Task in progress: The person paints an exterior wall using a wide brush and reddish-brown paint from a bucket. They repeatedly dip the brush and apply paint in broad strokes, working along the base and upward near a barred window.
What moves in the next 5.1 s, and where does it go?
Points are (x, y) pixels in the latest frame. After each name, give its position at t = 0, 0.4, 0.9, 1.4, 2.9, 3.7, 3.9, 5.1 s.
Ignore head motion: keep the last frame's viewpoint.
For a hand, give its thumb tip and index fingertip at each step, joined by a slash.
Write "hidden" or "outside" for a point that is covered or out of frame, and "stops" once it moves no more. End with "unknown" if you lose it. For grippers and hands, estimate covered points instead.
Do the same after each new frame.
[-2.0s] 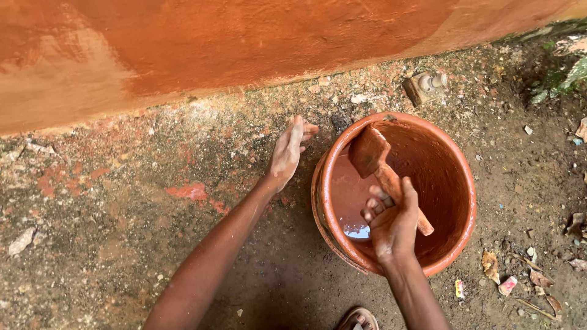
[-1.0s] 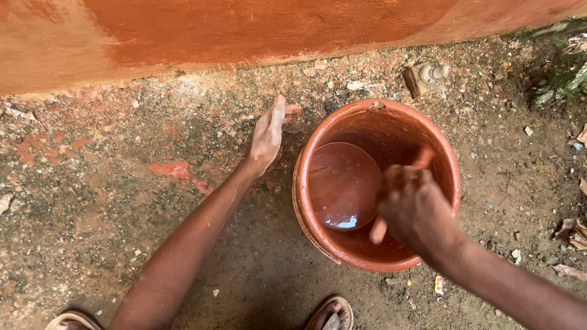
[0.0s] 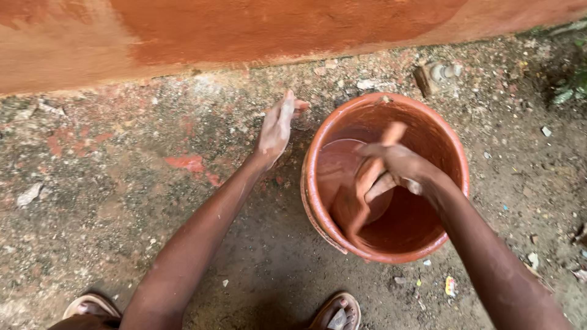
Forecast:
wide paint brush: (365, 182) (410, 155) (423, 165) (373, 165) (377, 174) (404, 185) (452, 207) (471, 217)
left hand: (288, 95)/(305, 103) (289, 92)/(308, 102) (289, 97)/(305, 108) (284, 93)/(300, 102) (288, 100)/(301, 108) (280, 110)/(305, 129) (278, 109)/(306, 126) (278, 112)/(303, 130)
right hand: (367, 149)/(364, 166) (447, 172)/(419, 161) (457, 213)/(423, 171) (407, 181)/(378, 168) (377, 174)/(376, 169) (440, 181)/(425, 176) (499, 209)/(479, 198) (506, 217)/(495, 212)

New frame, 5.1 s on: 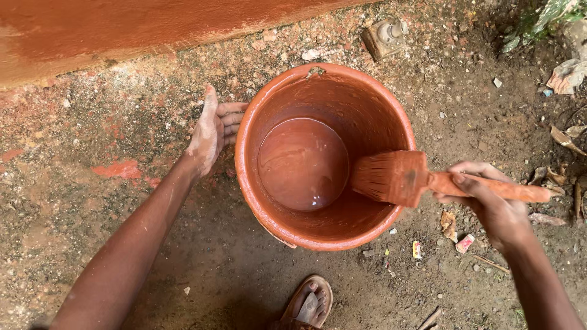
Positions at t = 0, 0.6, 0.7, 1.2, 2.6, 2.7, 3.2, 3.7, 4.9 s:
wide paint brush: (429, 182) (499, 178) (438, 126) (188, 27) (34, 33) (47, 44) (78, 60) (175, 73) (187, 55)
left hand: (205, 89)/(245, 106) (214, 60)/(250, 88) (206, 41)/(233, 78) (191, 32)/(204, 52) (96, 80)/(101, 80) (102, 90)/(113, 95) (116, 92)/(128, 101) (168, 95)/(161, 85) (79, 70)/(69, 65)
right hand: (463, 178)/(452, 174) (544, 179)/(515, 168) (502, 140)/(472, 130) (196, 33)/(203, 39) (98, 89)/(95, 90) (106, 98)/(105, 101) (112, 105)/(115, 108) (162, 82)/(159, 90) (169, 69)/(194, 62)

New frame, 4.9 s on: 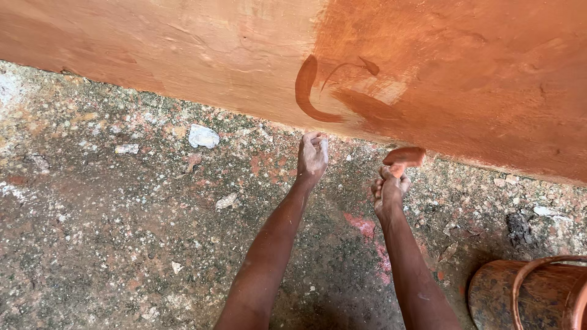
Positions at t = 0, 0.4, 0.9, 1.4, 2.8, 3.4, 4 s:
wide paint brush: (401, 163) (349, 112) (404, 153) (364, 107) (321, 130) (362, 105) (345, 99)
left hand: (324, 141)/(316, 133) (319, 137)/(313, 131) (322, 138)/(315, 131) (317, 136)/(311, 133) (330, 139)/(333, 150) (376, 129)/(371, 117) (343, 132)/(337, 111)
right hand: (384, 168)/(398, 168) (341, 151)/(357, 126) (385, 160)/(402, 155) (357, 149)/(372, 120) (339, 153)/(337, 148) (383, 140)/(373, 131) (341, 150)/(350, 135)

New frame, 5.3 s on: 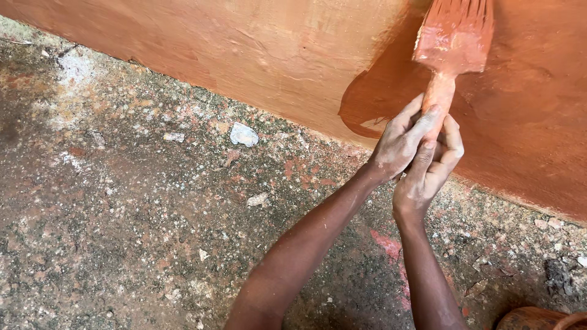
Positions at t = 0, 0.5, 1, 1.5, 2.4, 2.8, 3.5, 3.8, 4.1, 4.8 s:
wide paint brush: (447, 69) (369, 117) (352, 142) (427, 138) (380, 146) (340, 141) (439, 168) (369, 138) (486, 150) (451, 120)
left hand: (433, 110)/(442, 96) (364, 136)/(367, 148) (355, 148)/(357, 162) (414, 163)/(408, 146) (320, 140)/(322, 142) (308, 137)/(305, 139) (340, 135)/(339, 135) (326, 129)/(321, 125) (363, 128)/(360, 126) (366, 116)/(357, 112)
right hand: (432, 143)/(448, 123) (370, 167)/(376, 149) (369, 179)/(366, 169) (426, 174)/(416, 174) (374, 155)/(369, 150) (353, 161)/(345, 156) (421, 173)/(435, 170) (369, 167)/(376, 152) (474, 158)/(473, 160) (447, 157)/(455, 132)

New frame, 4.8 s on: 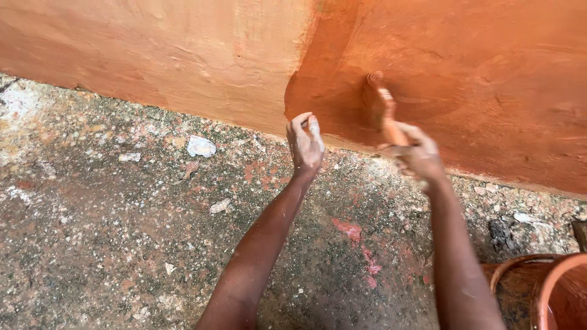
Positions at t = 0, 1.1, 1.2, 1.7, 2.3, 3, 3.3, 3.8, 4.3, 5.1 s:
wide paint brush: (386, 115) (456, 92) (454, 97) (373, 98) (331, 119) (419, 19) outside outside (316, 102) (327, 110)
left hand: (313, 119)/(306, 116) (306, 114)/(301, 111) (306, 115)/(301, 111) (299, 117)/(294, 115) (297, 119)/(291, 117) (300, 96)/(296, 92) (296, 77)/(294, 69) (266, 39)/(270, 18) (246, 81)/(246, 72) (269, 84)/(269, 78)
right hand: (387, 148)/(392, 125) (429, 105)/(453, 106) (429, 108)/(444, 112) (374, 121)/(377, 116) (339, 146)/(340, 132) (405, 48)/(416, 45) (387, 53)/(410, 21) outside (317, 148)/(325, 138) (337, 142)/(337, 111)

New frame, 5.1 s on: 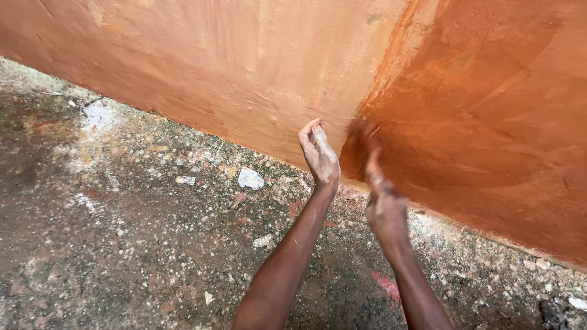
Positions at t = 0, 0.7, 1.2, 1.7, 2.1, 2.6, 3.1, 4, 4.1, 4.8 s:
wide paint brush: (371, 158) (365, 156) (472, 57) (432, 88) (379, 140) outside outside outside hidden hidden
left hand: (317, 129)/(317, 121) (318, 134)/(317, 129) (315, 137)/(314, 132) (322, 142)/(319, 138) (353, 153)/(343, 154) (380, 154)/(368, 144) (575, 99)/(574, 78) unknown
right hand: (379, 190)/(381, 159) (375, 183)/(373, 162) (461, 115)/(467, 93) (439, 123)/(433, 108) (389, 165)/(390, 156) (583, 204)/outside outside outside unknown

